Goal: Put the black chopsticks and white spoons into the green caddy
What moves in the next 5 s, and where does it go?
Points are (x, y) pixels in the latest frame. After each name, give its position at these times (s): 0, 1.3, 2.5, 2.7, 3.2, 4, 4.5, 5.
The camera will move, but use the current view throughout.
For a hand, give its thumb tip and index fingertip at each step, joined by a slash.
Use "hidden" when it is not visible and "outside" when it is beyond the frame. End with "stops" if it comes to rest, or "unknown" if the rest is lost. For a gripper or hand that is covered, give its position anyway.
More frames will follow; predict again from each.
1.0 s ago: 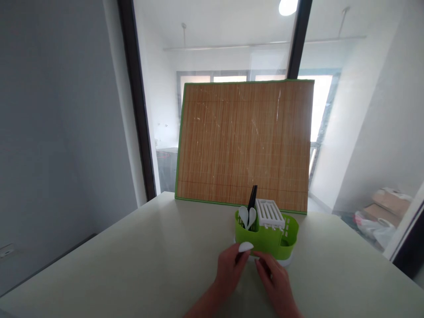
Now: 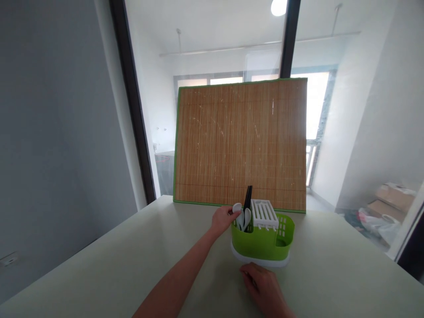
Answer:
green utensil caddy: (262, 238) (261, 235) (322, 221) (329, 220) stops
left hand: (240, 211)/(235, 216) (220, 238)/(221, 238) (225, 241)/(225, 242) (227, 242)/(226, 243) (232, 249)/(231, 255) (237, 264)/(231, 270) stops
right hand: (247, 274)/(240, 275) (246, 246)/(238, 235) (314, 217)/(315, 221) (321, 222)/(323, 217) (289, 245)/(281, 236) (260, 281)/(257, 280) (272, 269)/(264, 262) (321, 226)/(318, 212)

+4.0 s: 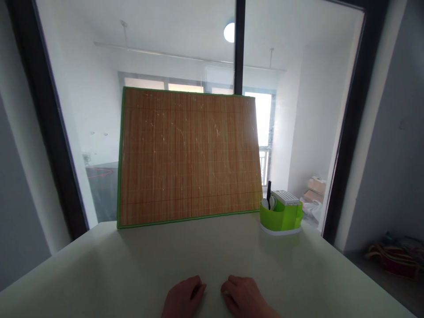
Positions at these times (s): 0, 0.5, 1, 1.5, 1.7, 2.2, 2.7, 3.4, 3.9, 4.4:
green utensil caddy: (281, 216) (281, 216) (281, 216) (280, 214) (276, 220) (238, 243) (215, 256) (219, 253) stops
bunch of white spoons: (268, 204) (268, 204) (268, 204) (268, 204) (268, 204) (268, 204) (268, 204) (268, 204) (197, 233) (202, 231)
left hand: (204, 285)/(198, 295) (203, 284)/(197, 294) (203, 284)/(198, 295) (204, 283)/(198, 294) (204, 282)/(198, 294) (195, 271)/(191, 283) (189, 274)/(191, 279) (185, 267)/(182, 252) (203, 241)/(194, 216) (203, 236)/(206, 222)
right hand: (228, 296)/(225, 296) (238, 277)/(231, 273) (274, 222)/(271, 210) (269, 219)/(268, 210) (260, 223)/(258, 215) (211, 255)/(210, 249) (183, 294)/(177, 286) (221, 284)/(215, 287) stops

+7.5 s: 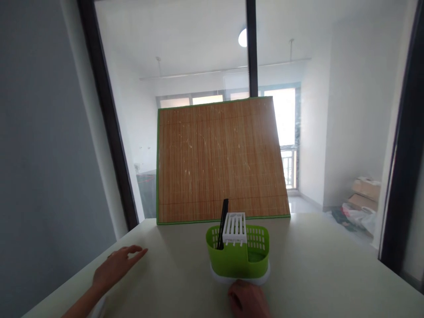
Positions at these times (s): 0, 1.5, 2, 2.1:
bunch of black chopsticks: (223, 223) (214, 229) (204, 224) (198, 218)
left hand: (146, 250)/(143, 253) (225, 213)/(223, 217) (214, 197)/(211, 211) (207, 191)/(204, 205)

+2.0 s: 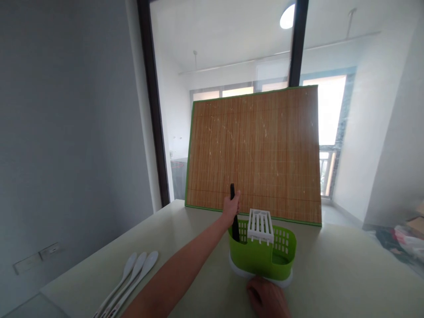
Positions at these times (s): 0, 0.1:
left hand: (241, 189)/(236, 202) (235, 182)/(231, 195)

